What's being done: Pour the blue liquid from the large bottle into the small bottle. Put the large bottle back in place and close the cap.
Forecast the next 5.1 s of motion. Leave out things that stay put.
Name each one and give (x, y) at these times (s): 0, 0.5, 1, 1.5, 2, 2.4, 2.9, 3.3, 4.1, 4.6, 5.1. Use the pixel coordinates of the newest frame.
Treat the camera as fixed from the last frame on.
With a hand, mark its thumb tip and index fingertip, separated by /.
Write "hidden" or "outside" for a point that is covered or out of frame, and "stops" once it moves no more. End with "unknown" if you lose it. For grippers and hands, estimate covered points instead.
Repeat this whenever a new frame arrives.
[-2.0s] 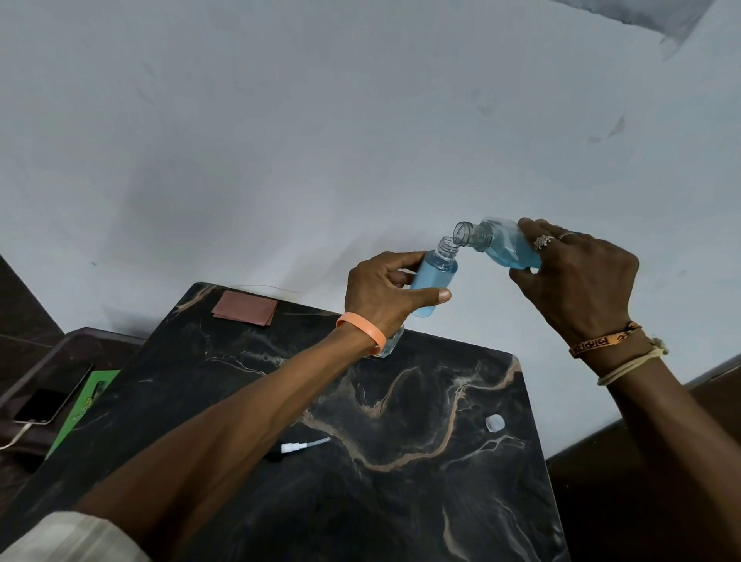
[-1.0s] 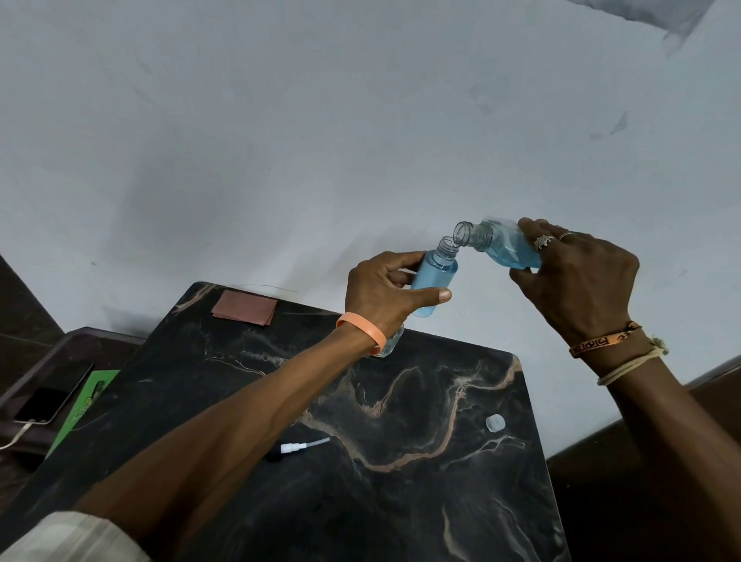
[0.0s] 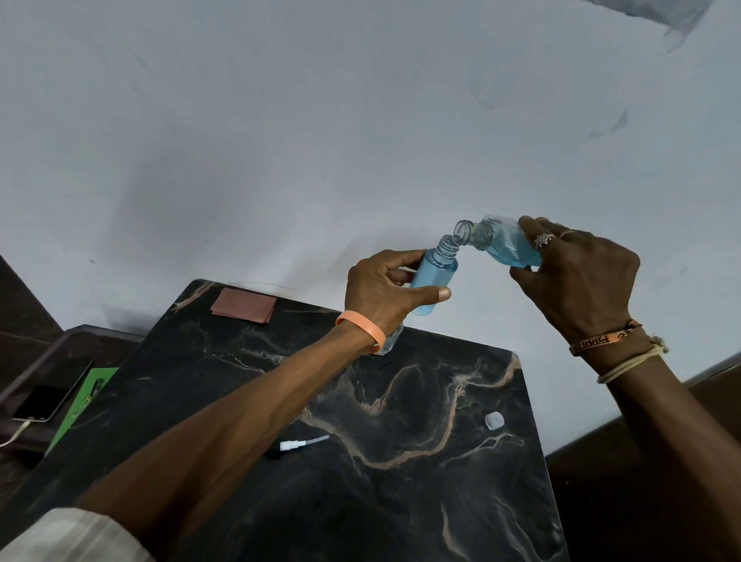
large Listerine bottle: (515, 246) (504, 258) (473, 329) (426, 361) (352, 381) (317, 380) (300, 384) (301, 385) (368, 370) (447, 439) (448, 449)
small blue bottle: (433, 277) (431, 276) (425, 288) (385, 331) (317, 372) (284, 382) (272, 389) stops
left hand: (446, 286)/(426, 250) (441, 285)/(421, 250) (436, 300)/(417, 264) (397, 347)/(379, 316) (325, 389)/(310, 361) (296, 400)/(282, 371) (285, 404)/(271, 381) (281, 412)/(271, 380) (343, 370)/(358, 348) (426, 438)/(444, 413) (423, 456)/(442, 424)
right hand: (517, 262)/(535, 220) (500, 270)/(510, 240) (457, 325)/(474, 314) (414, 365)/(425, 355) (342, 388)/(353, 375) (306, 391)/(318, 377) (289, 392)/(300, 379) (289, 392)/(299, 378) (354, 377)/(367, 370) (434, 447)/(446, 440) (458, 468)/(483, 437)

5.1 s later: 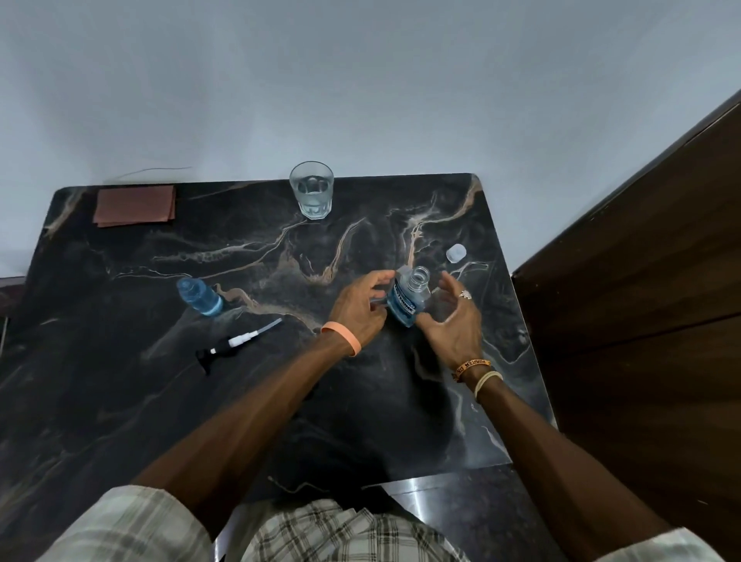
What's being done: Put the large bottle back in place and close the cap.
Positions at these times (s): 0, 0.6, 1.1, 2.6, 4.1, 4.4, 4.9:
white bottle cap: (456, 253) (455, 253) (455, 252) (419, 276) (411, 279) stops
left hand: (379, 313)/(393, 275) (367, 304)/(381, 274) (406, 317)/(389, 275) (429, 304)/(409, 266) (428, 305)/(413, 267) (424, 305)/(412, 266) (420, 304)/(410, 265)
right hand: (416, 314)/(441, 276) (451, 261)/(457, 236) (449, 254)/(458, 236) (413, 283)/(415, 251) (406, 281)/(409, 262) (404, 280)/(417, 268) (397, 277)/(413, 270)

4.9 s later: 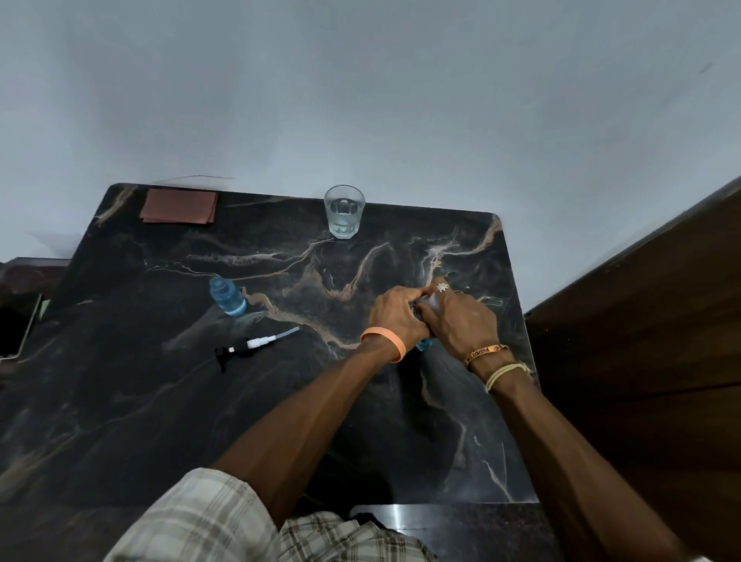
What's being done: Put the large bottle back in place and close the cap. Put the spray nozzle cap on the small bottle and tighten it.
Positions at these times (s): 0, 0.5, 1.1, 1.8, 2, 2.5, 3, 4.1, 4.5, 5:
large Listerine bottle: (421, 317) (416, 323) (401, 316) stops
black spray nozzle with white tube: (244, 346) (244, 346) (244, 346) (233, 345) (205, 310) (156, 198) (177, 232) (201, 263) (211, 273) (211, 274)
left hand: (436, 329)/(430, 291) (402, 352)/(388, 308) (246, 359)/(232, 336) (225, 353)/(219, 336) (194, 308)/(179, 290) (154, 198)/(136, 171) (181, 227)/(167, 205) (198, 265)/(201, 246) (212, 286)/(212, 258) (222, 286)/(217, 264)
right hand: (417, 300)/(432, 296) (416, 311)/(436, 295) (307, 325)/(310, 304) (242, 351)/(235, 331) (208, 328)/(204, 306) (151, 224)/(155, 202) (180, 251)/(173, 237) (209, 279)/(207, 266) (217, 288)/(217, 274) (225, 296)/(227, 278)

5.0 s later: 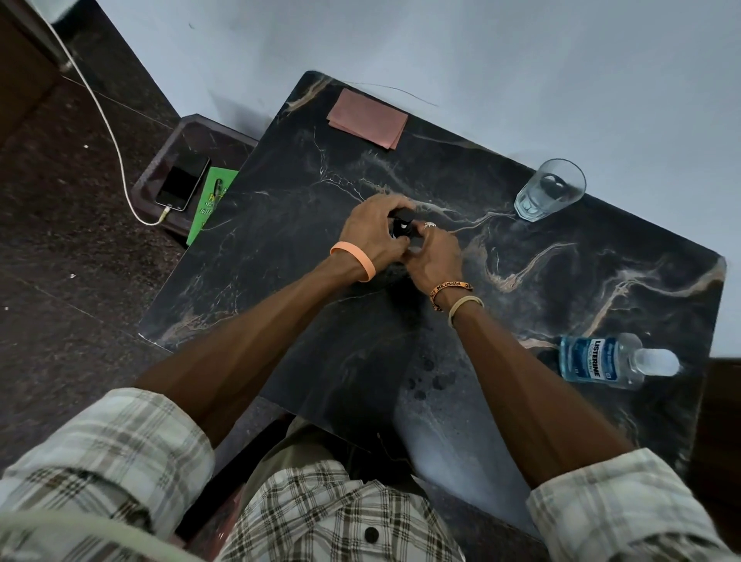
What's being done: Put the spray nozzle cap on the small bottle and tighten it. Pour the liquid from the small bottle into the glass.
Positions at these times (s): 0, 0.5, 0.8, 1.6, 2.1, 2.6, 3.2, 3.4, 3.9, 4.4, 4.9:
clear drinking glass: (549, 190) (549, 190) (549, 190) (549, 190) (549, 190) (549, 190) (549, 190) (549, 190) (549, 190) (551, 190) (562, 198)
left hand: (407, 238)/(408, 212) (411, 237)/(407, 206) (411, 240)/(407, 199) (417, 245)/(410, 193) (408, 240)/(408, 197) (409, 241)/(407, 199) (405, 248)/(405, 200) (389, 224)/(385, 159) (514, 165)/(516, 129) (517, 210)/(529, 183) (514, 227)/(536, 198)
right hand: (400, 246)/(404, 226) (390, 249)/(409, 231) (389, 250)/(407, 239) (390, 249)/(409, 234) (389, 248)/(409, 230) (389, 248)/(409, 230) (391, 255)/(411, 226) (431, 252)/(459, 205) (564, 216)/(617, 205) (539, 206)/(574, 195) (539, 208)/(578, 197)

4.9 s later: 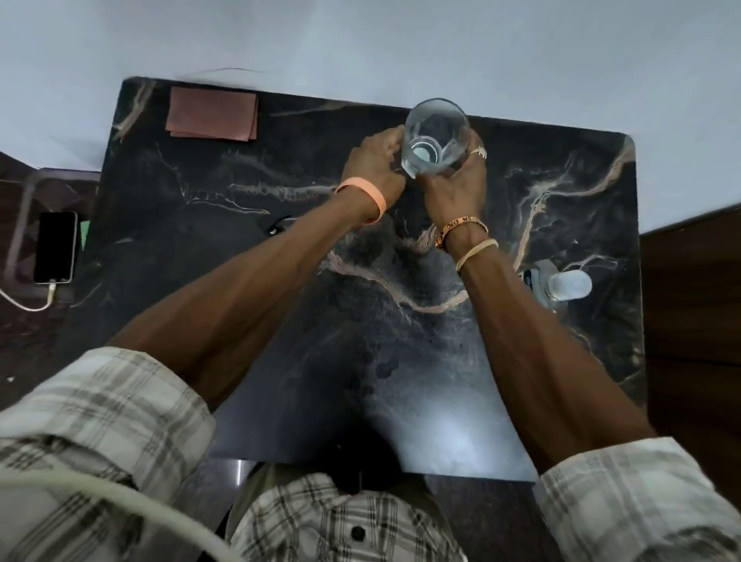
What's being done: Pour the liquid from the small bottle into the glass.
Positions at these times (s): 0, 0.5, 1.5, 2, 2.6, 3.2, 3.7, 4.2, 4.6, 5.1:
small blue bottle: (288, 249) (288, 249) (288, 249) (287, 250) (350, 265) (431, 331) (421, 308) stops
black spray nozzle with white tube: (281, 225) (281, 225) (281, 225) (285, 233) (373, 239) (442, 299) (426, 277) stops
clear drinking glass: (434, 138) (411, 262) (402, 271) stops
left hand: (397, 186)/(411, 145) (374, 299)/(391, 257) (265, 273)/(250, 242) (260, 263)/(269, 233) (356, 280)/(360, 254) (349, 291)/(380, 264) (373, 239)/(398, 211) (373, 241)/(399, 212) (378, 251)/(401, 218) (376, 262)/(395, 224)
right hand: (413, 158)/(451, 131) (391, 287)/(423, 252) (320, 291)/(347, 244) (264, 254)/(286, 230) (330, 267)/(371, 226) (408, 322)/(458, 266) (399, 296)/(429, 239) (388, 296)/(425, 240) (389, 299)/(418, 250) (395, 297)/(424, 243)

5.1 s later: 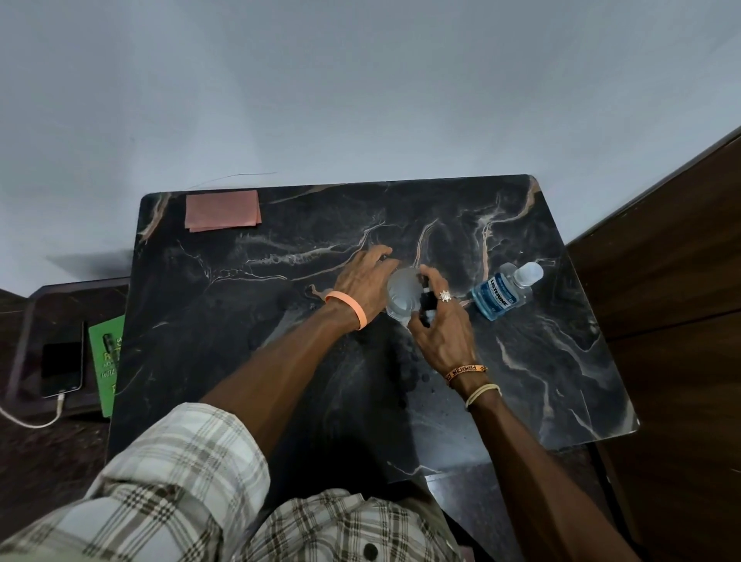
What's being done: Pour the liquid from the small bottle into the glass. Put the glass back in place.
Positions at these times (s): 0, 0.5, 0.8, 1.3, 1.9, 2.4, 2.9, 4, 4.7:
small blue bottle: (430, 315) (432, 312) (427, 319) (429, 319) (435, 323) (293, 335) (198, 362) (202, 354) (202, 354)
black spray nozzle with white tube: (427, 293) (432, 288) (427, 296) (429, 294) (438, 297) (285, 308) (183, 349) stops
left hand: (385, 292)/(393, 261) (373, 287)/(386, 264) (373, 293)/(386, 267) (368, 288)/(384, 265) (359, 294)/(377, 272) (311, 359)/(299, 338) (208, 372)/(194, 357) (203, 381)/(182, 352) (343, 364)/(333, 336)
right hand: (411, 310)/(424, 264) (413, 305)/(433, 260) (409, 313)/(423, 269) (411, 310)/(429, 266) (415, 307)/(455, 268) (267, 333)/(280, 272) (182, 372)/(181, 337) (222, 341)/(234, 304) (420, 308)/(448, 266)

